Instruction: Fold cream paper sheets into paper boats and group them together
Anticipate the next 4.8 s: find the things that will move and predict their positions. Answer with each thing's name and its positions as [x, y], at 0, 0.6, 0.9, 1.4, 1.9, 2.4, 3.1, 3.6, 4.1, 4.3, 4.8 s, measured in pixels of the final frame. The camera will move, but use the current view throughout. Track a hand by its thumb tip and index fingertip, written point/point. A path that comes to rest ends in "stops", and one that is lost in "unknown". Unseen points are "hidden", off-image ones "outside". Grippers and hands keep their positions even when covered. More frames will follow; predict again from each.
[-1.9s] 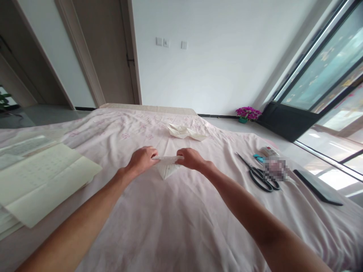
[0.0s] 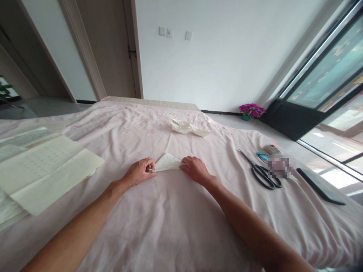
left hand: [154, 173]/[152, 171] [154, 167]/[149, 170] [153, 168]/[150, 169] [152, 168]/[149, 169] [152, 168]/[150, 169] [152, 168]/[153, 166] [163, 175]/[172, 168] [163, 176]/[171, 168] [161, 177]/[169, 169] [153, 179]/[163, 170] [145, 178]/[149, 174]
right hand: [182, 166]/[183, 166] [181, 164]/[184, 166] [181, 164]/[184, 164] [180, 164]/[184, 163] [181, 163]/[184, 163] [180, 163]/[184, 162] [180, 162]/[184, 162] [181, 162]/[184, 160] [179, 165]/[181, 155] [183, 163]/[183, 156] [187, 162]/[186, 155]

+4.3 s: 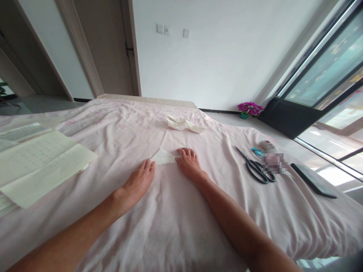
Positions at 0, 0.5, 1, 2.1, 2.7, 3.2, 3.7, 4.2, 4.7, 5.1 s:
folded cream paper sheet: [162, 157] [161, 158] [165, 156] [170, 174] [167, 182] [167, 184] stops
left hand: [147, 173]/[157, 165] [138, 172]/[142, 169] [156, 166]/[162, 164] [166, 161]/[169, 166] [163, 159]/[164, 161] [164, 159]/[165, 160] [163, 159]/[164, 161] [163, 156]/[162, 163] [163, 157]/[161, 160] [161, 159]/[159, 157]
right hand: [177, 158]/[178, 151] [181, 157]/[181, 150] [182, 156]/[181, 151] [175, 158]/[175, 160] [168, 162]/[170, 168] [168, 163]/[171, 169] [168, 163]/[172, 169] [166, 164]/[171, 170] [165, 166]/[172, 171] [168, 162]/[173, 170]

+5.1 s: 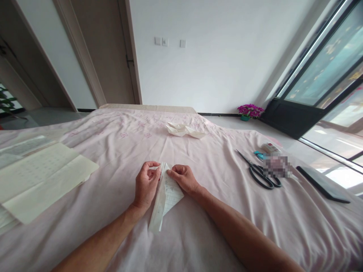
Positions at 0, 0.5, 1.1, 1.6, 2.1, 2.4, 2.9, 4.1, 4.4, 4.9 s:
folded cream paper sheet: [166, 195] [164, 160] [154, 166] [148, 163] [146, 164] [146, 164] [146, 165] [150, 165] [159, 165] [160, 177]
left hand: [161, 168]/[159, 166] [158, 164]/[160, 164] [156, 176]/[161, 173] [157, 175]/[163, 173] [157, 177]/[165, 173] [156, 177]/[164, 174] [157, 179]/[166, 174] [147, 174]/[156, 169] [152, 169]/[158, 163] [159, 172]/[163, 163]
right hand: [168, 171]/[174, 178] [173, 164]/[173, 160] [171, 175]/[168, 173] [170, 173]/[170, 175] [169, 170]/[170, 172] [169, 167]/[169, 169] [168, 168]/[169, 166] [173, 171]/[167, 166] [170, 165]/[170, 158] [170, 162]/[172, 169]

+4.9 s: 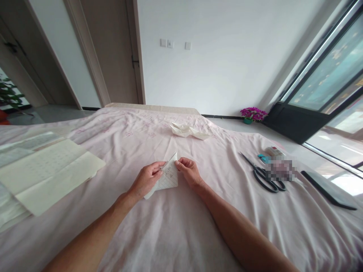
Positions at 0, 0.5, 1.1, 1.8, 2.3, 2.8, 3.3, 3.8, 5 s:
folded cream paper sheet: [166, 176] [166, 180] [166, 182] [168, 182] [164, 182] [162, 183] [163, 184] [167, 177] [170, 169]
left hand: [165, 171]/[169, 162] [166, 169]/[166, 161] [165, 167]/[168, 165] [168, 173]/[170, 173] [162, 171]/[165, 163] [164, 166]/[166, 165] [166, 167]/[167, 166] [159, 162]/[164, 168] [157, 167]/[161, 165]
right hand: [176, 162]/[178, 168] [172, 165]/[176, 171] [174, 163]/[177, 170] [176, 162]/[177, 166] [175, 162]/[175, 164] [173, 162]/[172, 164] [173, 162]/[171, 168] [181, 157]/[182, 162] [187, 155]/[187, 153]

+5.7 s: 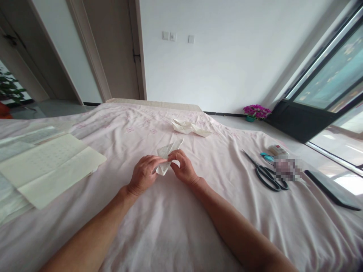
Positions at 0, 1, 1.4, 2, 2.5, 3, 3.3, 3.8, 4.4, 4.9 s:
folded cream paper sheet: [168, 153] [170, 156] [170, 155] [170, 145] [167, 157] [166, 161] [166, 162] [165, 161] [165, 160] [164, 158]
left hand: [158, 168]/[168, 161] [163, 167]/[169, 163] [163, 151]/[166, 146] [170, 144]/[169, 146] [157, 156]/[157, 147] [161, 168]/[167, 166] [159, 174]/[167, 170] [173, 176]/[170, 171] [170, 173]/[168, 169] [167, 169]/[166, 160]
right hand: [174, 164]/[168, 161] [175, 174]/[170, 164] [178, 172]/[171, 169] [176, 163]/[179, 152] [181, 162]/[175, 160] [180, 171]/[173, 168] [177, 171]/[174, 170] [178, 170]/[174, 171] [176, 169]/[176, 170] [173, 165]/[174, 166]

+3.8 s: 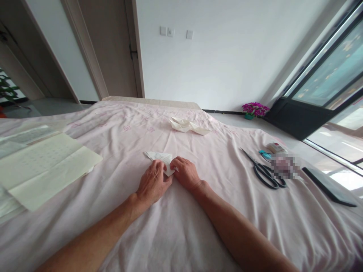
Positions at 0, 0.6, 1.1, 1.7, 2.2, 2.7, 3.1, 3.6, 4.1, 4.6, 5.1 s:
folded cream paper sheet: [163, 160] [162, 159] [162, 157] [162, 157] [158, 157] stops
left hand: [170, 175]/[168, 170] [167, 172]/[166, 168] [164, 168]/[163, 159] [160, 165]/[166, 161] [158, 166]/[164, 164] [159, 166]/[166, 164] [160, 169]/[171, 162] [164, 167]/[172, 160] [163, 167]/[172, 161] [161, 167]/[169, 163] [163, 168]/[173, 163]
right hand: [176, 169]/[172, 170] [174, 168]/[173, 169] [170, 164]/[171, 165] [179, 157]/[176, 161] [173, 166]/[171, 164] [177, 159]/[176, 160] [178, 165]/[173, 155] [176, 165]/[170, 155] [176, 163]/[170, 163] [173, 160]/[173, 162] [176, 160]/[173, 150]

